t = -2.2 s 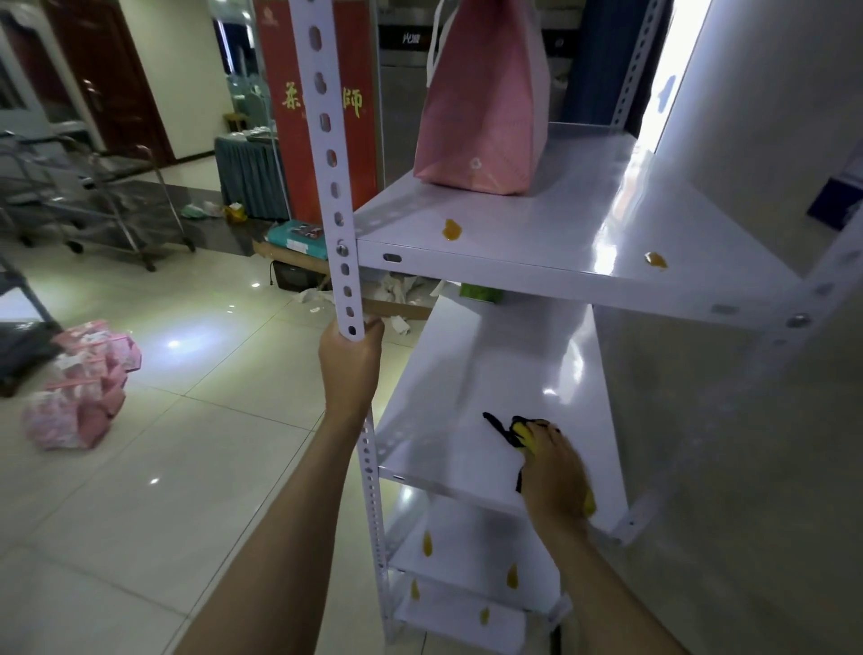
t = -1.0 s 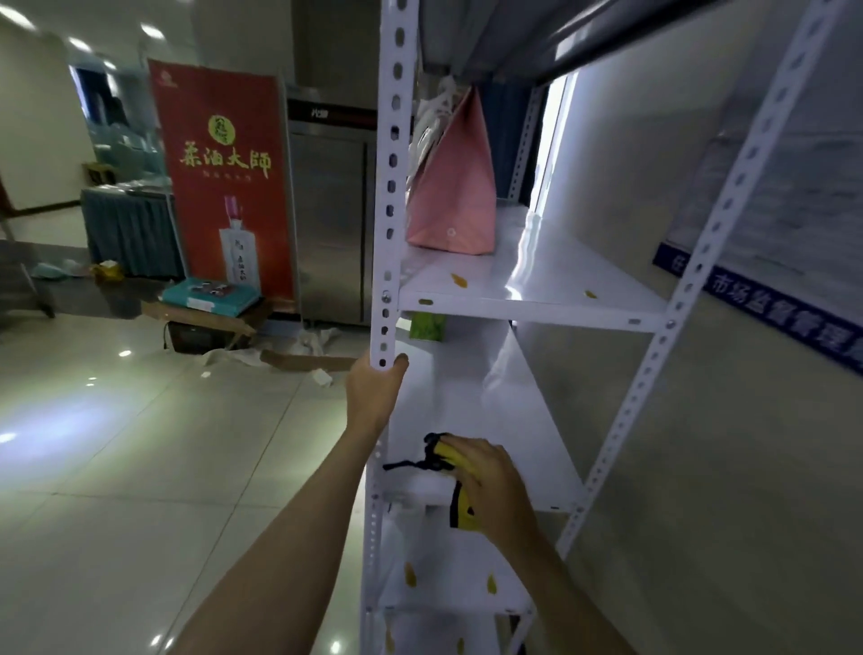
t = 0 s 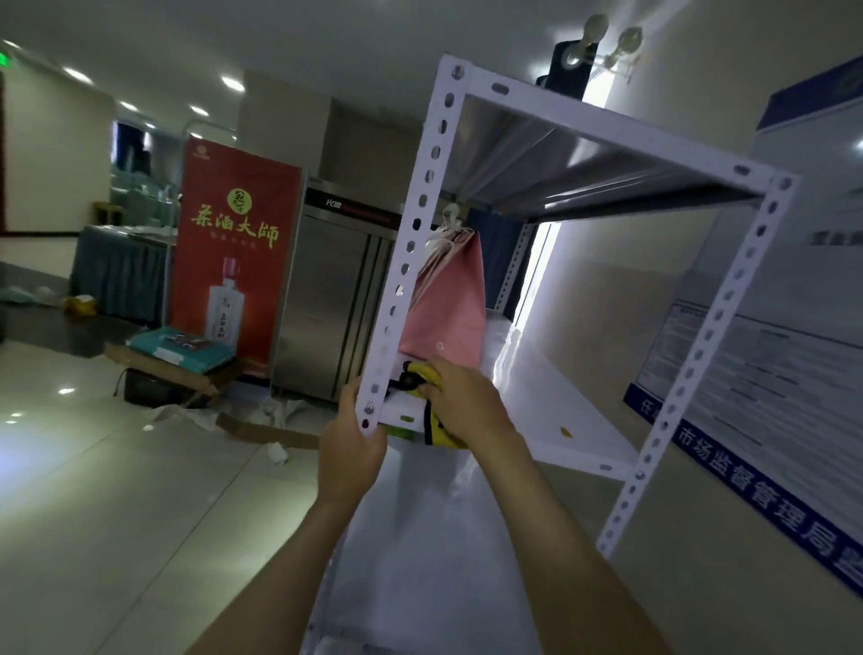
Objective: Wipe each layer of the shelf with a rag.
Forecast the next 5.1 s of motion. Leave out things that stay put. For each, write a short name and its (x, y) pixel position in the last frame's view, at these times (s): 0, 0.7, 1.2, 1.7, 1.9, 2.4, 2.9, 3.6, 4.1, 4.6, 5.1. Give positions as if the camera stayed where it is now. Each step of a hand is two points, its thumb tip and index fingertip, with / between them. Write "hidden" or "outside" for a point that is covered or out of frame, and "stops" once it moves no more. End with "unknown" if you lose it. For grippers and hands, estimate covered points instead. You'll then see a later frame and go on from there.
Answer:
yellow rag with black trim: (431, 400) (435, 416) (457, 427) (420, 401) (438, 406) (565, 394) (510, 400) (531, 406) (544, 409) (426, 390) (432, 468)
left hand: (382, 417)/(372, 388) (378, 418)/(370, 381) (378, 420)/(373, 388) (374, 420)/(371, 387) (376, 419)/(369, 387) (379, 412)/(372, 391) (378, 415)/(371, 387) (382, 414)/(376, 390) (375, 417)/(366, 390) (379, 420)/(369, 386) (380, 429)/(374, 414)
right hand: (421, 381)/(415, 371) (422, 383)/(428, 383) (437, 406)/(432, 391) (406, 375)/(401, 377) (420, 384)/(410, 372) (556, 363)/(551, 361) (496, 389)/(503, 400) (519, 395)/(530, 405) (536, 399)/(547, 414) (406, 377)/(407, 360) (436, 458)/(426, 422)

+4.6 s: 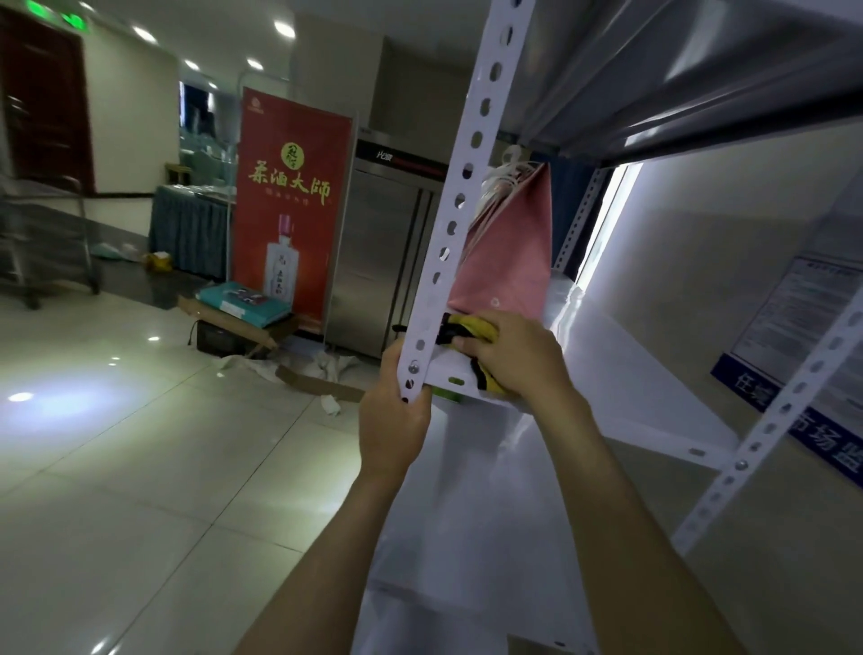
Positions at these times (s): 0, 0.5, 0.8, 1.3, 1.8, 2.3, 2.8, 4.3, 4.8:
yellow rag with black trim: (479, 348) (483, 438) (468, 559) outside outside outside outside outside outside
left hand: (425, 379)/(414, 341) (425, 389)/(419, 372) (406, 447)/(400, 435) (386, 511)/(381, 496) (377, 582)/(365, 570) (343, 647)/(337, 648) outside outside outside
right hand: (455, 333)/(458, 315) (488, 426)/(478, 385) (464, 531)/(460, 498) (433, 638)/(429, 604) outside outside outside outside outside/(366, 653)

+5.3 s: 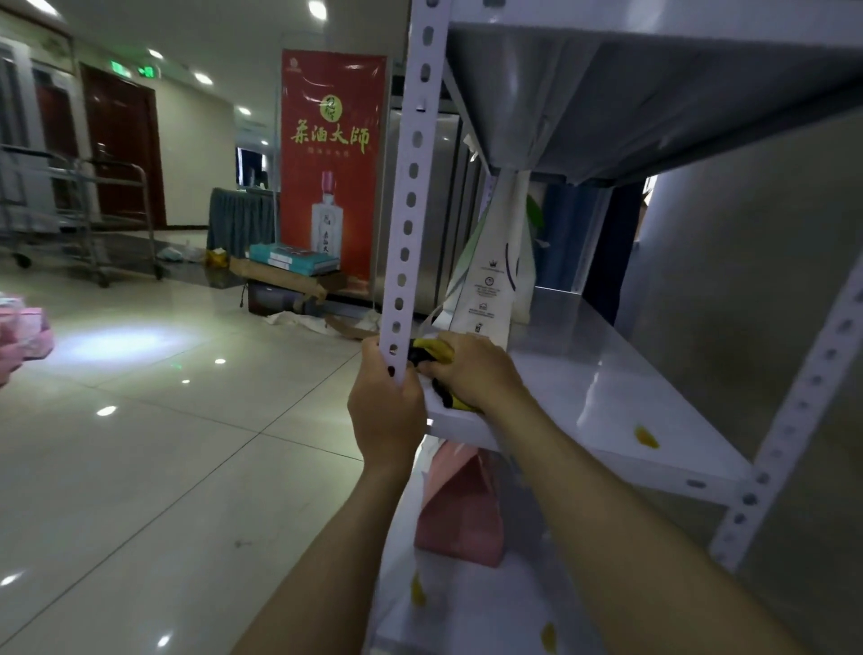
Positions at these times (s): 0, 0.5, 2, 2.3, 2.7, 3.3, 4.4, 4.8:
yellow rag with black trim: (440, 370) (538, 394) (616, 417) (638, 403) (528, 386) (470, 460) (440, 626) (408, 594)
left hand: (406, 363)/(395, 359) (403, 367)/(396, 363) (406, 369)/(396, 364) (406, 366)/(397, 359) (408, 367)/(397, 361) (420, 377)/(402, 379) (389, 479)/(389, 477) (392, 484)/(385, 478)
right hand: (421, 361)/(429, 350) (525, 362)/(533, 361) (604, 395)/(613, 401) (636, 409)/(651, 396) (517, 367)/(521, 373) (469, 426)/(457, 423) (444, 591)/(431, 574) (401, 592)/(404, 567)

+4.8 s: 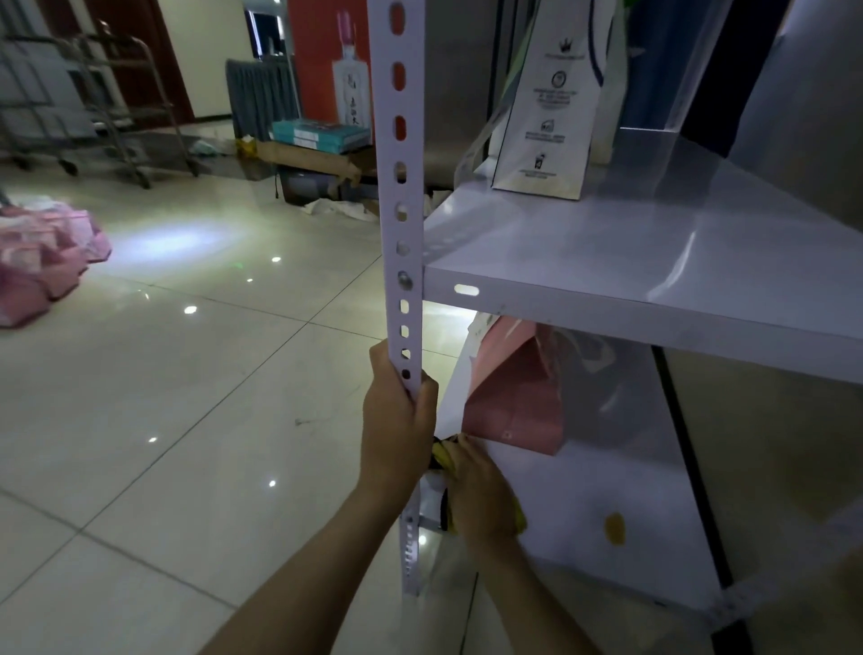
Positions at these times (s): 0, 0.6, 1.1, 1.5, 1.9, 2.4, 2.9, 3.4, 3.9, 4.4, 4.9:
yellow rag with black trim: (456, 479) (471, 529) (456, 496) (501, 535) (638, 519) (549, 511) (451, 493) (492, 506) (617, 521) (576, 518) (470, 511)
right hand: (449, 477)/(451, 454) (463, 517)/(453, 488) (446, 480)/(445, 457) (512, 533)/(478, 497) (656, 508)/(649, 477) (556, 498)/(556, 486) (439, 477)/(445, 456) (481, 507)/(473, 479) (628, 550)/(615, 496) (572, 513)/(573, 483) (449, 489)/(457, 466)

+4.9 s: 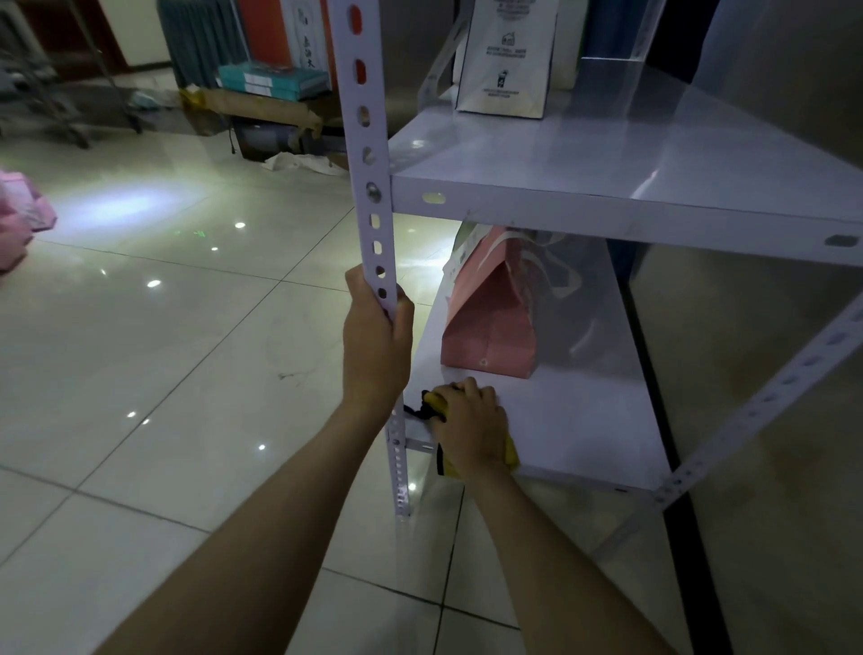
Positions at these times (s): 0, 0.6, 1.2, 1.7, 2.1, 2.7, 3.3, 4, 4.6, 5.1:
yellow rag with black trim: (452, 429) (458, 471) (446, 457) (418, 450) (383, 443) (327, 446) (245, 429) hidden hidden outside
left hand: (398, 293)/(387, 287) (415, 396)/(381, 347) (439, 449)/(426, 433) (295, 472)/(295, 437) (317, 567)/(286, 459) (271, 485)/(232, 427) (194, 424)/(166, 355) unknown
right hand: (432, 412)/(438, 392) (442, 453)/(440, 449) (404, 512)/(412, 393) outside/(458, 466) (346, 572)/(358, 479) (295, 476)/(295, 411) (219, 412)/(252, 361) unknown

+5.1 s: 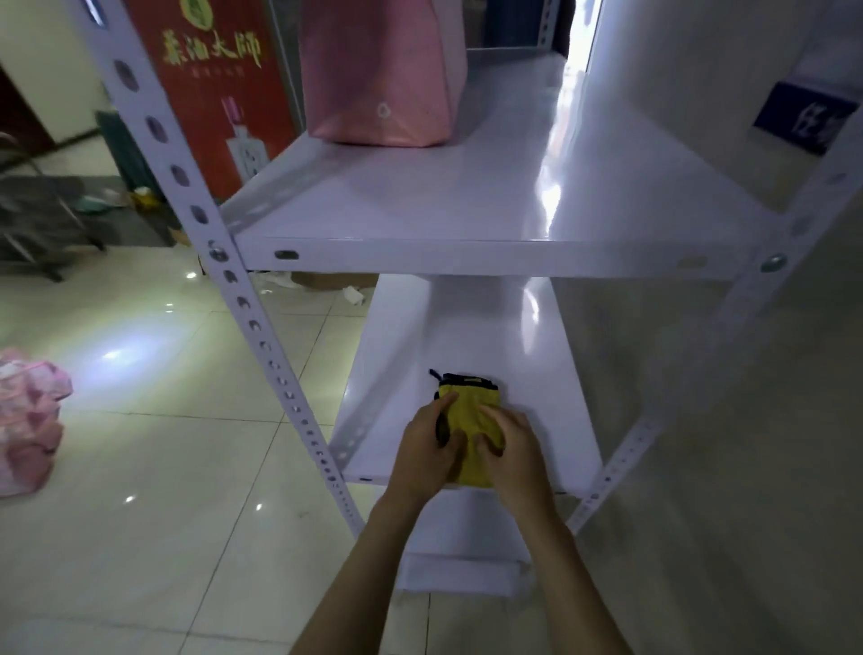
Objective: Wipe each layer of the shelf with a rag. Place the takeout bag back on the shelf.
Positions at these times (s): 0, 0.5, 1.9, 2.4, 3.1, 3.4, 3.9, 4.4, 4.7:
yellow rag with black trim: (469, 427) (469, 428) hidden hidden (421, 379) stops
left hand: (458, 431)/(453, 395) (453, 436)/(443, 413) outside (57, 345)/(71, 340) (171, 260)/(180, 261) (218, 256)/(224, 258) (277, 241)/(280, 245) (327, 224)/(331, 227) (353, 203)/(355, 207)
right hand: (477, 437)/(479, 407) (485, 450)/(486, 427) (74, 492)/(77, 495) (119, 348)/(119, 346) (182, 274)/(193, 276) (224, 289)/(228, 292) (279, 270)/(281, 271) (325, 262)/(323, 256) (343, 243)/(342, 236)

